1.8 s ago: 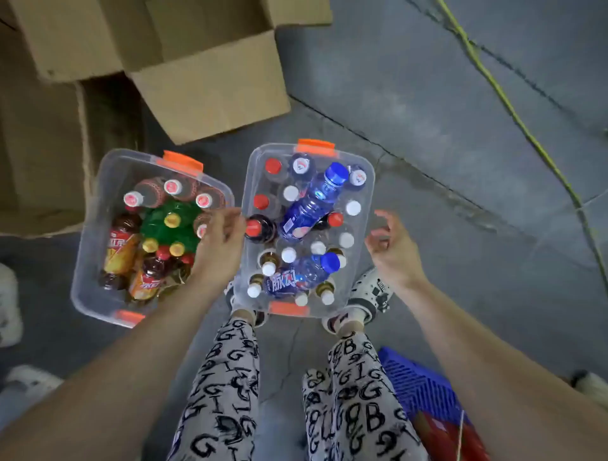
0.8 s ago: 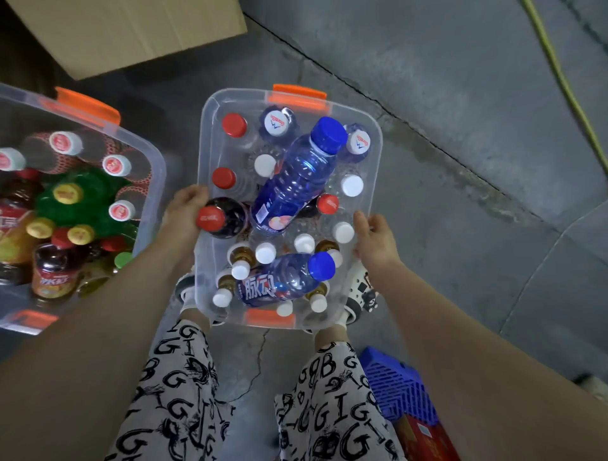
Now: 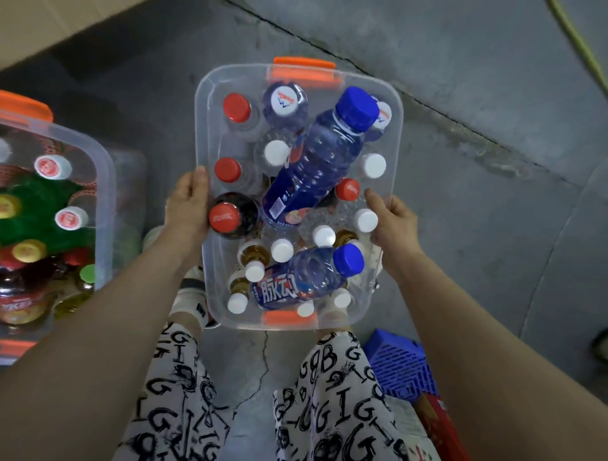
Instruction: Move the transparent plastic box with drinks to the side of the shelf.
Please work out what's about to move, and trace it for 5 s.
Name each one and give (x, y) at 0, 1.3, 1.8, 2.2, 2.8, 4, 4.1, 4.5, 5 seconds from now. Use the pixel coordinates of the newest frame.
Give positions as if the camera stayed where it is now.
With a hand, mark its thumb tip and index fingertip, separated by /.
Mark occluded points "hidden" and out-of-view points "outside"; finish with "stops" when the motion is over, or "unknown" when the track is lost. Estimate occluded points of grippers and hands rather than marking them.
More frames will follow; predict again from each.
clear plastic box of water and blue drinks: (295, 198) hidden hidden hidden hidden outside outside outside outside
blue Mizone drink bottle: (316, 162) hidden hidden hidden hidden outside outside outside outside

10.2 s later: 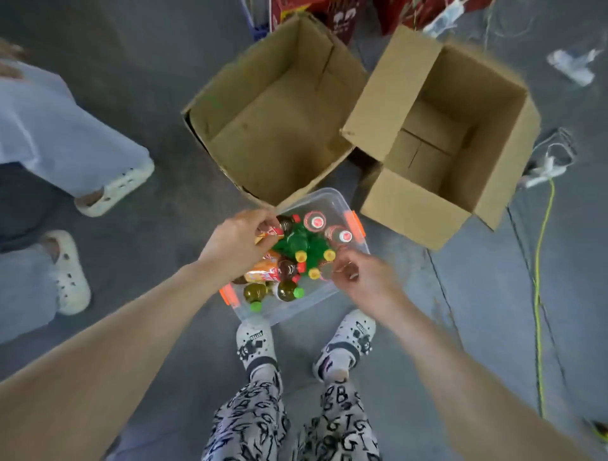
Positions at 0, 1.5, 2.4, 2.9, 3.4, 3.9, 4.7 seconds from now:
clear plastic box of tea and green bottles: (293, 257) (319, 285) (381, 359) outside outside outside outside
iced black tea bottle with red cap: (269, 271) (313, 316) (370, 403) outside outside outside outside
iced black tea bottle with red cap: (275, 229) (287, 295) (340, 366) outside outside outside outside
left hand: (275, 237)/(277, 226) (284, 273)/(274, 277) (342, 315)/(330, 320) outside outside outside outside
right hand: (331, 278)/(330, 275) (359, 295)/(363, 299) (436, 390)/(438, 390) outside outside outside outside

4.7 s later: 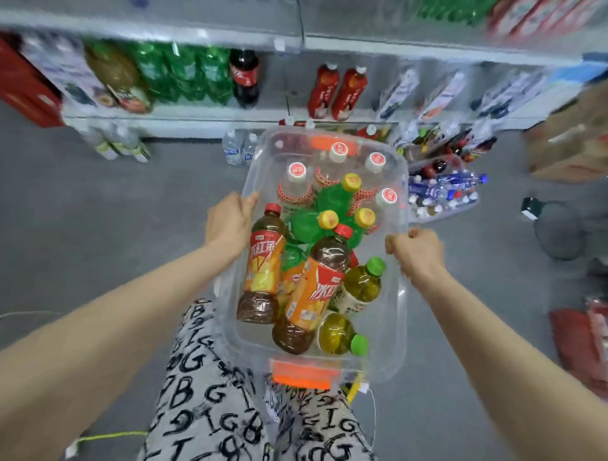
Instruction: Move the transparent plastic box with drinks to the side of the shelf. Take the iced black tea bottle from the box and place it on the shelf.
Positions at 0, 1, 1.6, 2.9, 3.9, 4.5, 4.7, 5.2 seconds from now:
clear plastic box of tea and green bottles: (318, 257) (181, 143) (164, 171) (169, 168) (179, 176) stops
iced black tea bottle with red cap: (314, 290) (196, 156) (186, 175) (194, 173) (200, 179) (206, 169) (207, 168) (206, 162)
iced black tea bottle with red cap: (262, 266) (164, 164) (168, 191) (176, 186) (195, 205) (194, 193) (196, 195) (193, 185)
left hand: (253, 189)/(242, 218) (120, 153)/(129, 166) (139, 205)/(146, 208) (160, 196)/(156, 201) (184, 194)/(165, 194) (193, 185)/(173, 193) (200, 190)/(193, 202) (206, 190)/(205, 189)
right hand: (390, 246)/(395, 250) (205, 115)/(209, 117) (181, 146)/(181, 143) (196, 151)/(189, 143) (197, 187)/(203, 177) (202, 178)/(206, 170) (203, 178)/(207, 169) (201, 172)/(206, 165)

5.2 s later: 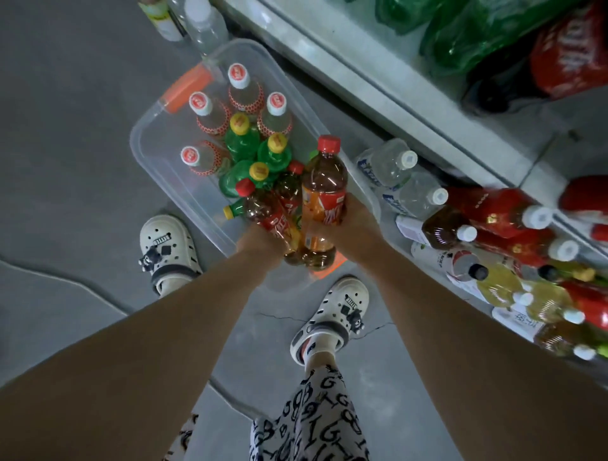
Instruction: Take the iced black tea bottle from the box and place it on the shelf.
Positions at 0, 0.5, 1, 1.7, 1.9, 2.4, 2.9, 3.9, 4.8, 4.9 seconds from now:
iced black tea bottle with red cap: (323, 202) outside hidden hidden hidden hidden hidden hidden hidden hidden
iced black tea bottle with red cap: (271, 219) (256, 277) hidden hidden hidden hidden hidden hidden hidden hidden
left hand: (286, 245)/(285, 243) (427, 335)/(389, 224) unknown
right hand: (299, 227)/(319, 201) (422, 200)/(438, 165) unknown

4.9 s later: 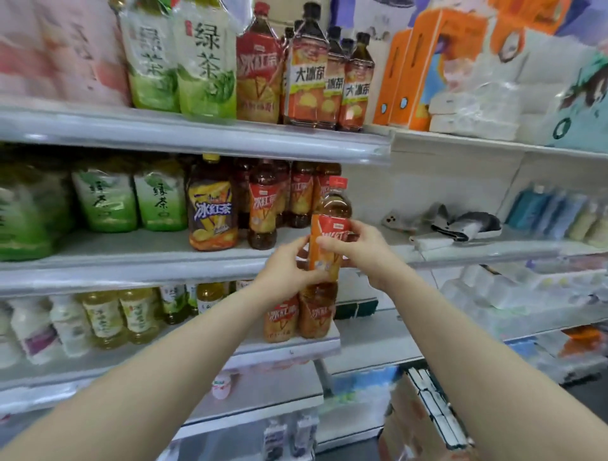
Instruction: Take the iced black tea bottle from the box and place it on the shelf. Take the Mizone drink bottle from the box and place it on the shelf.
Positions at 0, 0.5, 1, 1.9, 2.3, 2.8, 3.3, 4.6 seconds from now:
iced black tea bottle with red cap: (328, 242) (313, 205) (321, 218) (299, 200) (298, 202) (291, 201) hidden hidden
left hand: (336, 271)/(325, 241) (310, 244)/(297, 222) (322, 239)/(305, 231) (300, 246)/(293, 225) (295, 247)/(288, 228) (241, 295)/(247, 278) outside/(145, 450) outside
right hand: (316, 241)/(330, 225) (300, 215)/(310, 191) (308, 218)/(309, 206) (283, 218)/(295, 199) (284, 224)/(298, 207) (284, 255)/(294, 242) outside/(188, 457) outside

